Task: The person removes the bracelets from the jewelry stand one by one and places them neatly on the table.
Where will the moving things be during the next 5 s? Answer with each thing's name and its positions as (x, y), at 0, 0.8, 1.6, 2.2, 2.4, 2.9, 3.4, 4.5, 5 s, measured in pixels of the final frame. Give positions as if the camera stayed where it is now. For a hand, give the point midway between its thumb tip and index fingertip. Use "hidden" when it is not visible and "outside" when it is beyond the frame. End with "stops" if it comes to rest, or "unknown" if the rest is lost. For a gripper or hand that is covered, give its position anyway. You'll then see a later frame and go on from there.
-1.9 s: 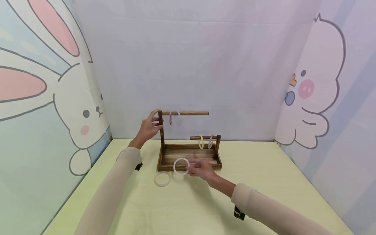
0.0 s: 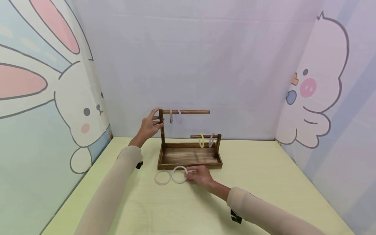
right hand: (185, 175) (186, 174) (187, 175) (187, 175) (187, 176) (188, 176) (190, 173) (188, 161) (185, 153)

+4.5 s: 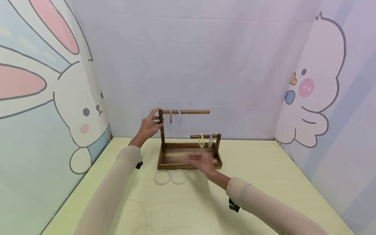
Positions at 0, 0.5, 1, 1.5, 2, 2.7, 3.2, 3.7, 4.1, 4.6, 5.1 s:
right hand: (187, 160) (185, 153) (184, 145) (184, 138) (183, 132) (181, 124) (180, 121) (178, 119) (178, 118) (179, 118) (184, 118)

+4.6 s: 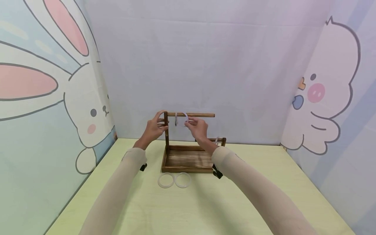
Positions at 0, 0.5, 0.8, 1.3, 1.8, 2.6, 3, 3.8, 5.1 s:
lavender bangle: (183, 120) (187, 121) (189, 120) (195, 121) (202, 121) (210, 122) (213, 122) (216, 122) (217, 129)
right hand: (185, 121) (190, 121) (193, 121) (199, 121) (207, 122) (215, 122) (217, 122) (222, 122) (225, 129)

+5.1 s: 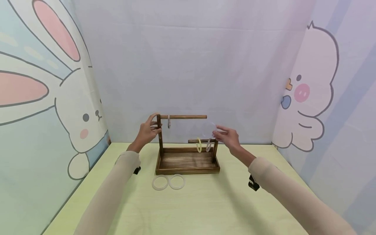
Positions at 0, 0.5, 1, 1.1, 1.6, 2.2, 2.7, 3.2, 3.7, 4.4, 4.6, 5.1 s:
lavender bangle: (209, 130) (207, 135) (203, 142) (202, 143) (199, 152) (195, 163) (194, 170) (194, 176) (194, 178) stops
right hand: (216, 129) (215, 134) (212, 140) (211, 142) (206, 152) (203, 163) (202, 170) (200, 175) (200, 177) (201, 178) stops

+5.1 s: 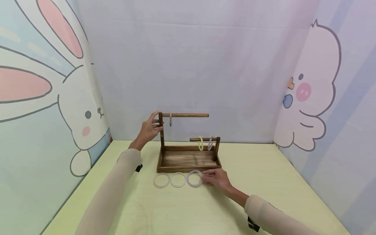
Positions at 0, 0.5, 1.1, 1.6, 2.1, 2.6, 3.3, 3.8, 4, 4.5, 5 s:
right hand: (203, 178) (203, 178) (203, 178) (203, 179) (204, 180) (204, 180) (204, 177) (202, 173) (201, 171) (197, 164) (192, 159)

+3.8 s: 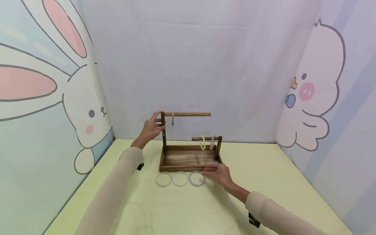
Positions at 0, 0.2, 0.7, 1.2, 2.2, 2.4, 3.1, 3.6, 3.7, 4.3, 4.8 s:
right hand: (204, 172) (203, 170) (199, 163) (194, 158) (186, 145) (184, 144) (177, 136) (172, 130) (172, 129) (170, 123) (170, 121)

